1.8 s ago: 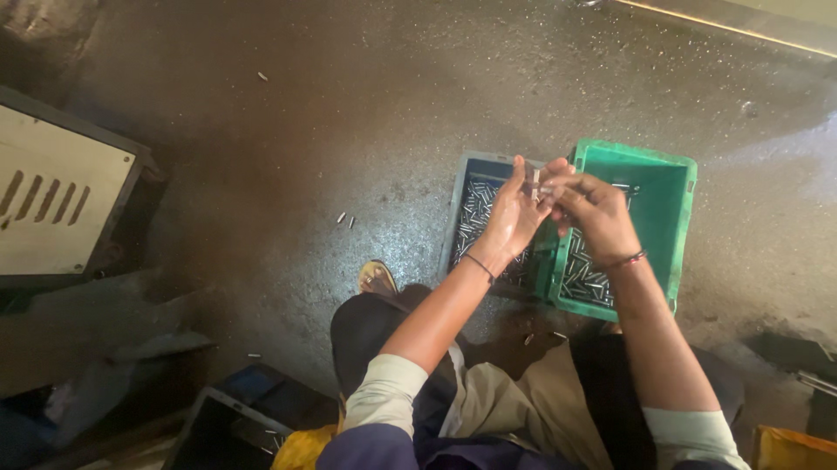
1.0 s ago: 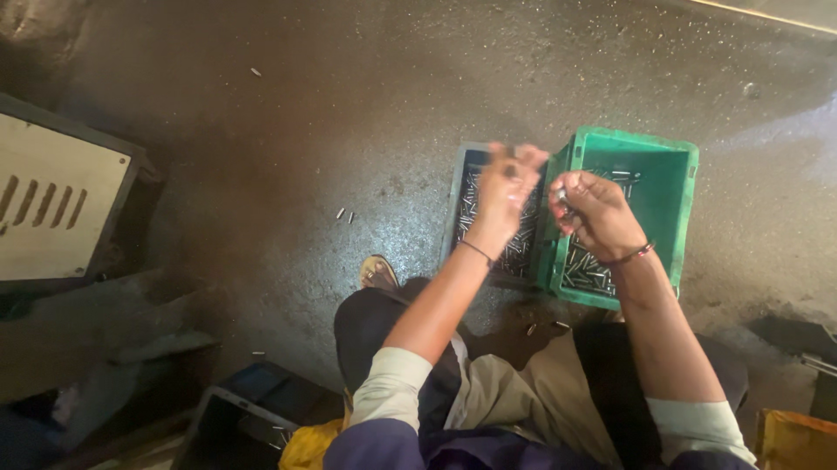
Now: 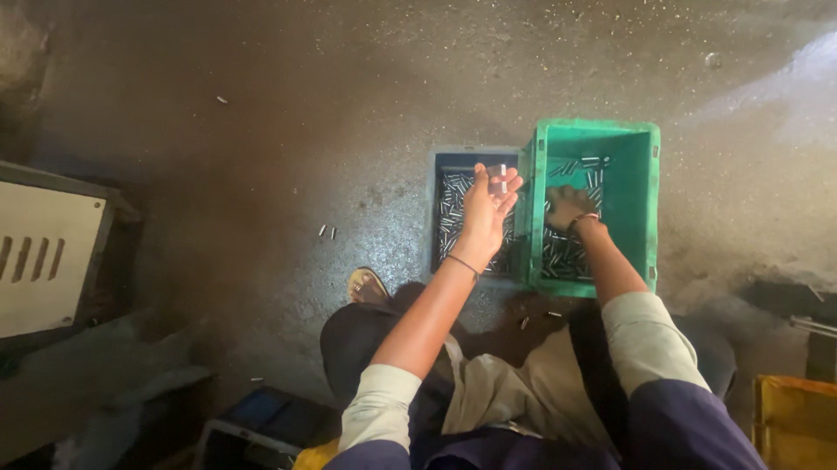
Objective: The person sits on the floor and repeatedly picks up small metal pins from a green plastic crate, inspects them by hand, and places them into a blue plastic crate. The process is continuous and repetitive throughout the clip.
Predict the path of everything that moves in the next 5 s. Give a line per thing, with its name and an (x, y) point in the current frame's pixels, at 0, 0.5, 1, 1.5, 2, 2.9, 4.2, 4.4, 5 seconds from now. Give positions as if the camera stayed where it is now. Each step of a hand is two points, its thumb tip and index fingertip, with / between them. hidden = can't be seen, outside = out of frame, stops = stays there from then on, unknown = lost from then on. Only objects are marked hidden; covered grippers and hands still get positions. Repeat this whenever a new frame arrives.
small steel gauge block: (497, 179) (498, 182) (495, 179) (499, 180) (503, 182) (494, 164) (512, 179) (520, 182) (484, 169)
handful of small metal pins: hidden hidden hidden (560, 217) (595, 198) (507, 203) (510, 217) (513, 220) (497, 202)
left hand: (478, 169)/(502, 173) (482, 171)/(504, 173) (478, 172)/(501, 173) (481, 170)/(504, 175) (485, 174)/(504, 175) (478, 169)/(502, 171) (493, 175)/(525, 185) (500, 170)/(537, 178) (467, 165)/(498, 175)
right hand: (540, 215)/(546, 190) (542, 256)/(541, 227) (533, 230)/(550, 219) (545, 214)/(547, 210) (634, 175)/(609, 166) (539, 176)/(514, 192) (539, 180)/(545, 168) (537, 185)/(536, 174) (519, 208)/(530, 204)

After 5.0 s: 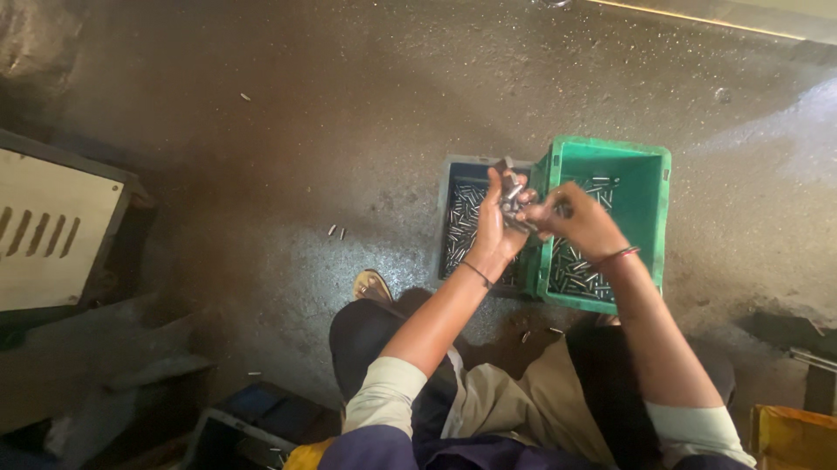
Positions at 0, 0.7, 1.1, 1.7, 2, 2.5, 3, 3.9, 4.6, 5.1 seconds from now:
small steel gauge block: (505, 174) (512, 182) (528, 187) (526, 182) (497, 176) (523, 185) (512, 184) (526, 189) (499, 178) (492, 181)
handful of small metal pins: (515, 206) (519, 210) (527, 221) (527, 215) (509, 203) (524, 214) (521, 204) (526, 214) (512, 197) (509, 197)
left hand: (489, 169)/(518, 180) (496, 175)/(521, 187) (513, 175)/(549, 192) (509, 174)/(532, 192) (477, 169)/(508, 179) (508, 172)/(537, 185) (497, 170)/(529, 178) (511, 175)/(547, 182) (480, 171)/(513, 173) (477, 172)/(502, 181)
right hand: (537, 213)/(547, 210) (550, 195)/(549, 189) (554, 192)/(552, 186) (564, 191)/(558, 185) (528, 217)/(534, 209) (547, 189)/(539, 183) (538, 204)/(549, 201) (541, 192)/(536, 185) (514, 209)/(525, 210) (511, 213)/(515, 207)

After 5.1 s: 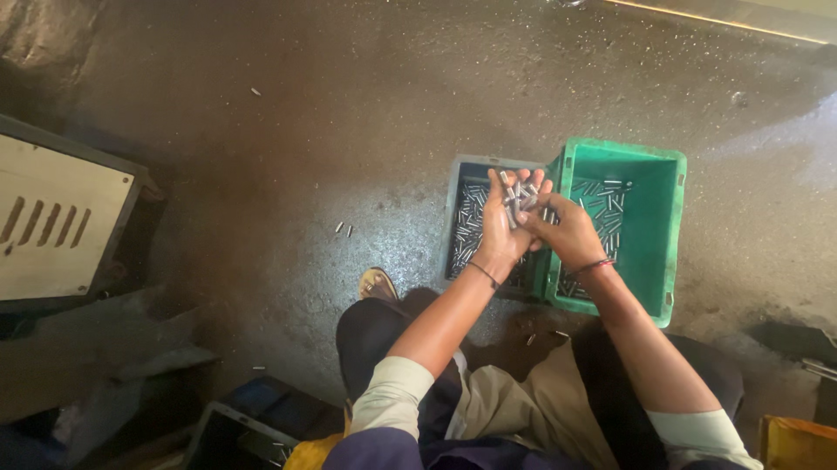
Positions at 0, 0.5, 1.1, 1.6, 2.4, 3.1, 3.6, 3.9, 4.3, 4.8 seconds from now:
small steel gauge block: (504, 183) (520, 188) (534, 191) (521, 185) (533, 189) (500, 179) (523, 187) (528, 190) (522, 184) (531, 190)
handful of small metal pins: (521, 200) (531, 209) (534, 217) (528, 207) (532, 215) (512, 201) (529, 206) (531, 213) (529, 205) (532, 215)
left hand: (489, 174)/(514, 183) (507, 180)/(524, 192) (521, 177)/(559, 188) (506, 172)/(548, 174) (518, 173)/(557, 181) (483, 168)/(518, 171) (506, 171)/(538, 176) (510, 174)/(544, 178) (507, 172)/(544, 175) (517, 173)/(561, 172)
right hand: (523, 217)/(527, 211) (539, 204)/(562, 179) (548, 195)/(543, 191) (551, 201)/(559, 195) (547, 199)/(543, 192) (519, 216)/(531, 198) (552, 191)/(545, 182) (549, 191)/(542, 183) (568, 180)/(548, 187) (552, 197)/(551, 190)

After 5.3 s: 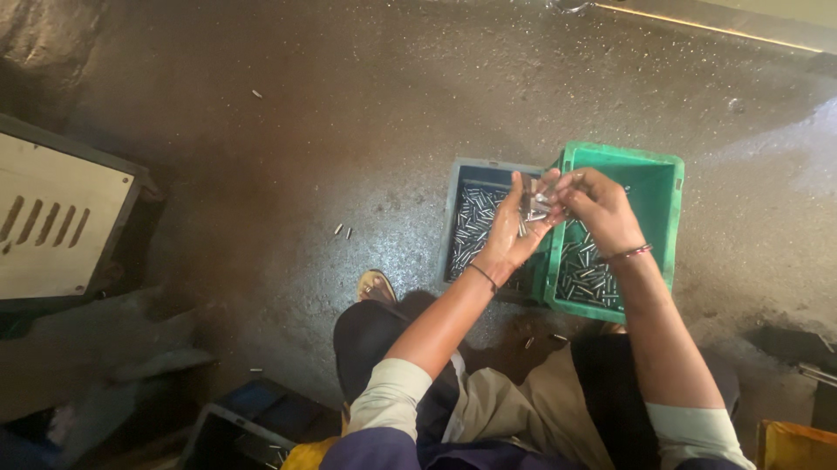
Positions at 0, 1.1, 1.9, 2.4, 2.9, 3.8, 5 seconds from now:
right hand: (562, 194)/(555, 185) (548, 199)/(547, 191) (532, 221)/(542, 206) (552, 188)/(545, 187) (546, 191)/(550, 190) (565, 189)/(562, 189) (548, 197)/(551, 200)

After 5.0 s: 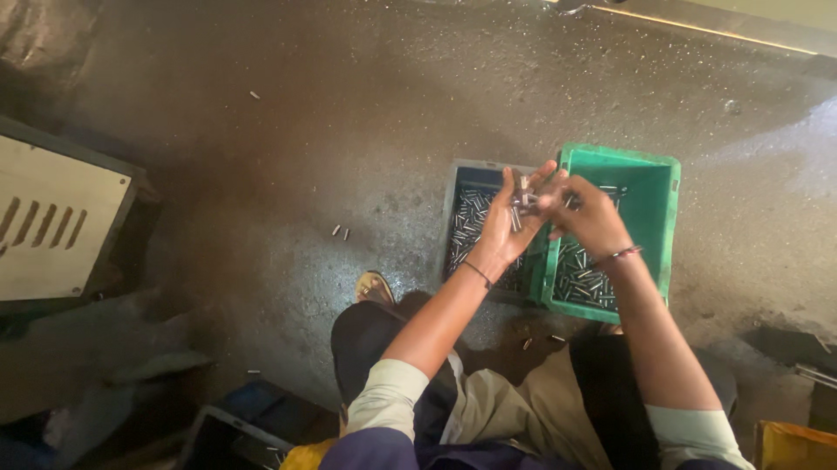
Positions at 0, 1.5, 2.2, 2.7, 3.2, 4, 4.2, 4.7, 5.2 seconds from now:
right hand: (543, 198)/(547, 201) (530, 215)/(534, 203) (545, 196)/(539, 192) (544, 191)/(535, 203) (529, 206)/(535, 193) (554, 192)/(544, 188) (544, 198)/(538, 195) (564, 187)/(552, 180) (546, 192)/(541, 190)

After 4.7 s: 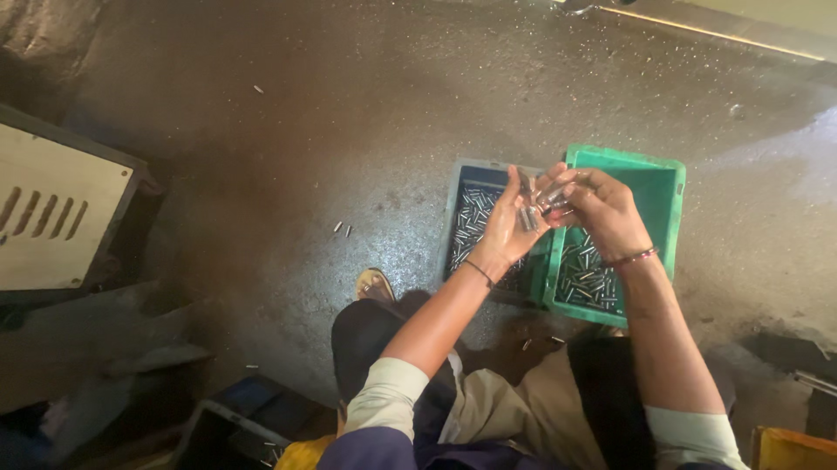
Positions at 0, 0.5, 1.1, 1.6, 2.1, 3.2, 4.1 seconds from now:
small steel gauge block: (526, 187) (535, 189) (517, 188) (527, 190) (521, 184) (531, 188) (508, 184)
handful of small metal pins: (530, 217) (532, 221) (528, 211) (530, 216) (531, 205) (541, 195) hidden
left hand: (512, 168)/(560, 171) (519, 171)/(567, 175) (499, 172)/(544, 174) (512, 171)/(555, 179) (504, 169)/(547, 170) (515, 174)/(555, 178) (486, 178)/(508, 185)
right hand: (571, 188)/(559, 180) (552, 192)/(547, 190) (529, 218)/(535, 201) (548, 195)/(542, 187) (540, 209)/(544, 203) (549, 195)/(541, 188) (613, 159)/(612, 153)

